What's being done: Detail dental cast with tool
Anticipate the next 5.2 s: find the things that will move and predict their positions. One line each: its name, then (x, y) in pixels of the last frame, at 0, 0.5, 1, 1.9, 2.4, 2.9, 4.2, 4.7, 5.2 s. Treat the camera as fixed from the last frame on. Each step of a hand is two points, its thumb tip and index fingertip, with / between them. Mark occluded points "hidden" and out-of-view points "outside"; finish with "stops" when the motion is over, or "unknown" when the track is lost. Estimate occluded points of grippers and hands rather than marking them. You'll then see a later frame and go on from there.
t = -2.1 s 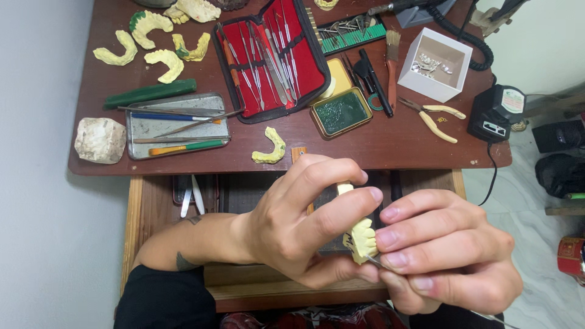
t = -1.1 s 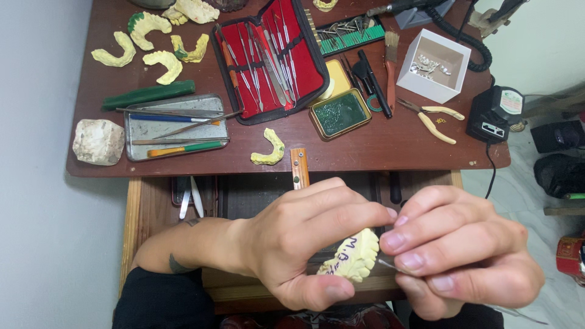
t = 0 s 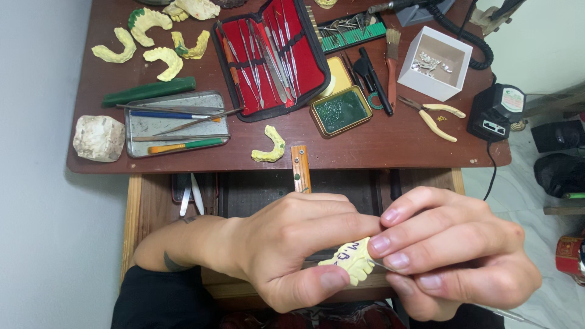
yellow dental cast with purple lettering: (354, 260) (353, 261) (354, 259) (354, 255) (353, 251) (353, 246) (355, 238) (353, 247) (353, 245)
thin metal dental carving tool: (450, 294) (449, 294) (450, 294) (448, 298) (449, 293) (455, 294) (468, 273) (467, 293) (465, 292)
left hand: (341, 277)/(382, 233) (342, 280)/(385, 238) (342, 278)/(385, 234) (348, 279)/(383, 222) (351, 282)/(377, 214) (352, 275)/(376, 210) (355, 257)/(378, 211) (346, 267)/(384, 212) (347, 262)/(383, 209)
right hand: (393, 269)/(429, 284) (393, 273)/(429, 285) (396, 273)/(429, 285) (402, 276)/(432, 286) (397, 271)/(428, 282) (400, 264)/(427, 271) (395, 249)/(425, 254) (400, 264)/(433, 270) (394, 260)/(427, 268)

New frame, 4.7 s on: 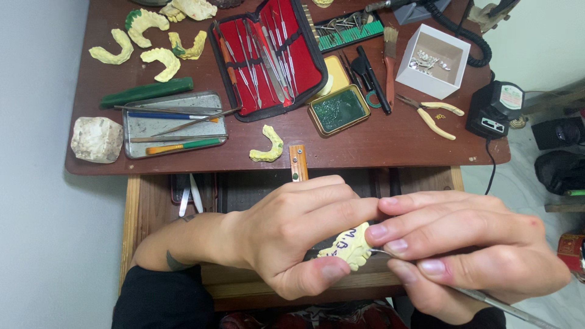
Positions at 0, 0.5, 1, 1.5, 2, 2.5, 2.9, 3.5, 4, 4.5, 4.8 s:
yellow dental cast with purple lettering: (350, 246) (349, 243) (349, 242) (350, 242) (350, 248) (349, 256) (345, 255) (346, 260) (350, 264) (352, 233) (352, 229)
thin metal dental carving tool: (464, 291) (462, 290) (463, 293) (467, 288) (467, 296) (462, 304) (455, 305) (451, 308) (445, 318) (450, 300) (456, 299)
left hand: (342, 265)/(381, 210) (344, 261)/(380, 208) (344, 261)/(377, 207) (343, 260)/(376, 214) (345, 268)/(382, 215) (337, 274)/(385, 226) (334, 269)/(384, 225) (336, 275)/(385, 229) (337, 301)/(392, 223) (351, 277)/(364, 201) (359, 272)/(363, 192)
right hand: (397, 263)/(430, 268) (392, 258)/(424, 266) (388, 255)/(419, 268) (392, 252)/(423, 265) (387, 258)/(422, 273) (377, 278)/(425, 290) (381, 274)/(421, 289) (385, 282)/(423, 296) (394, 296)/(439, 315) (387, 274)/(422, 287) (380, 264)/(415, 273)

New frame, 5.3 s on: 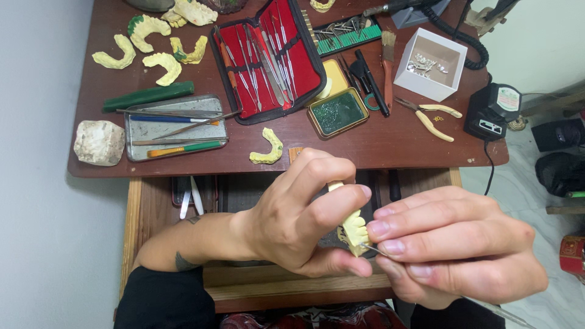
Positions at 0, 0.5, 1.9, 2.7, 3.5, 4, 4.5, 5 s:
thin metal dental carving tool: (452, 292) (446, 290) (444, 290) (442, 283) (441, 285) (446, 273) (450, 282) (449, 280)
left hand: (363, 272)/(361, 194) (360, 269)/(359, 192) (356, 266)/(367, 192) stops
right hand: (383, 261)/(414, 269) (371, 254)/(407, 267) (370, 253)/(406, 263) (372, 248)/(406, 258) (371, 250)/(404, 259) (376, 247)/(411, 251) (376, 249)/(409, 258) (375, 247)/(410, 256)

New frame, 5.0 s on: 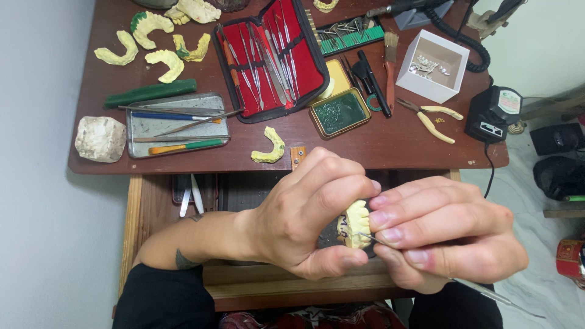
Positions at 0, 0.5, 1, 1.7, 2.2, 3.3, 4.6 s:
yellow dental cast with purple lettering: (356, 225) (354, 222) (357, 226) (358, 233) (358, 233) (358, 244) (352, 245)
thin metal dental carving tool: (452, 279) (448, 272) (448, 284) (458, 286) (463, 279) (464, 291) (455, 296)
left hand: (361, 260)/(373, 188) (358, 256)/(370, 186) (362, 264)/(375, 189) (363, 269)/(374, 197) (364, 269)/(374, 197) (365, 294)/(372, 208) (344, 282)/(376, 207)
right hand: (379, 245)/(414, 255) (373, 245)/(406, 251) (370, 250)/(409, 261) (384, 256)/(420, 269) (391, 254)/(422, 264) (390, 264)/(422, 268) (387, 262)/(421, 273)

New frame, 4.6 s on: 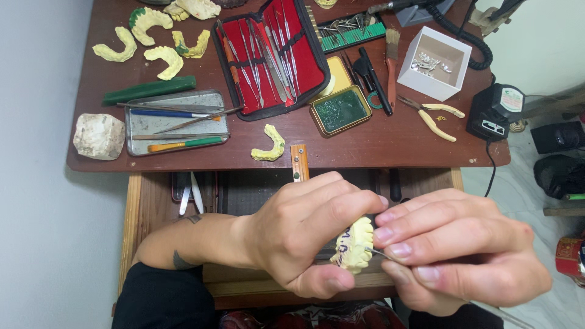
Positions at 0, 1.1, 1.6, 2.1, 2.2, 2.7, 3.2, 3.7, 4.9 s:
yellow dental cast with purple lettering: (354, 245) (351, 254) (351, 250) (350, 245) (351, 245) (352, 250) (351, 251) (352, 251) (357, 256)
thin metal dental carving tool: (457, 296) (431, 309) (430, 301) (431, 298) (431, 298) (436, 301) (433, 302) (435, 301) (438, 310)
left hand: (345, 283)/(378, 206) (335, 255)/(394, 222) (336, 256)/(390, 219) (337, 251)/(389, 210) (338, 251)/(391, 208) (338, 259)/(391, 214) (339, 260)/(391, 216) (339, 259)/(391, 216) (340, 285)/(394, 208)
right hand: (388, 261)/(423, 273) (379, 278)/(412, 297) (377, 263)/(414, 287) (380, 265)/(408, 287) (379, 268)/(404, 286) (388, 268)/(422, 289) (376, 268)/(417, 290) (387, 267)/(411, 288) (380, 287)/(429, 306)

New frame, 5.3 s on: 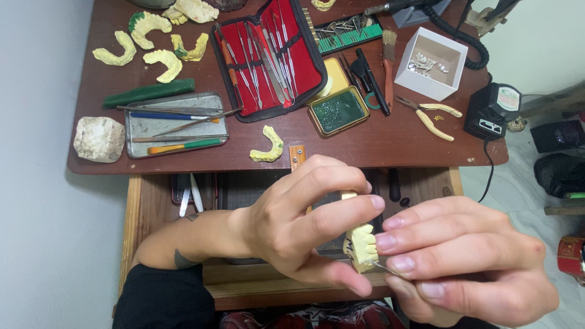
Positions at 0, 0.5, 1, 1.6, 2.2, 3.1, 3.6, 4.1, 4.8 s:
left hand: (367, 294)/(374, 204) (367, 281)/(369, 202) (367, 279)/(372, 204) (366, 278)/(373, 203) (360, 281)/(373, 202) (364, 274)/(374, 204) (363, 276)/(374, 206) (366, 275)/(372, 205) (352, 281)/(380, 210)
right hand: (398, 281)/(429, 289) (392, 272)/(423, 279) (392, 277)/(425, 286) (389, 279)/(424, 285) (393, 279)/(427, 285) (389, 275)/(424, 285) stops

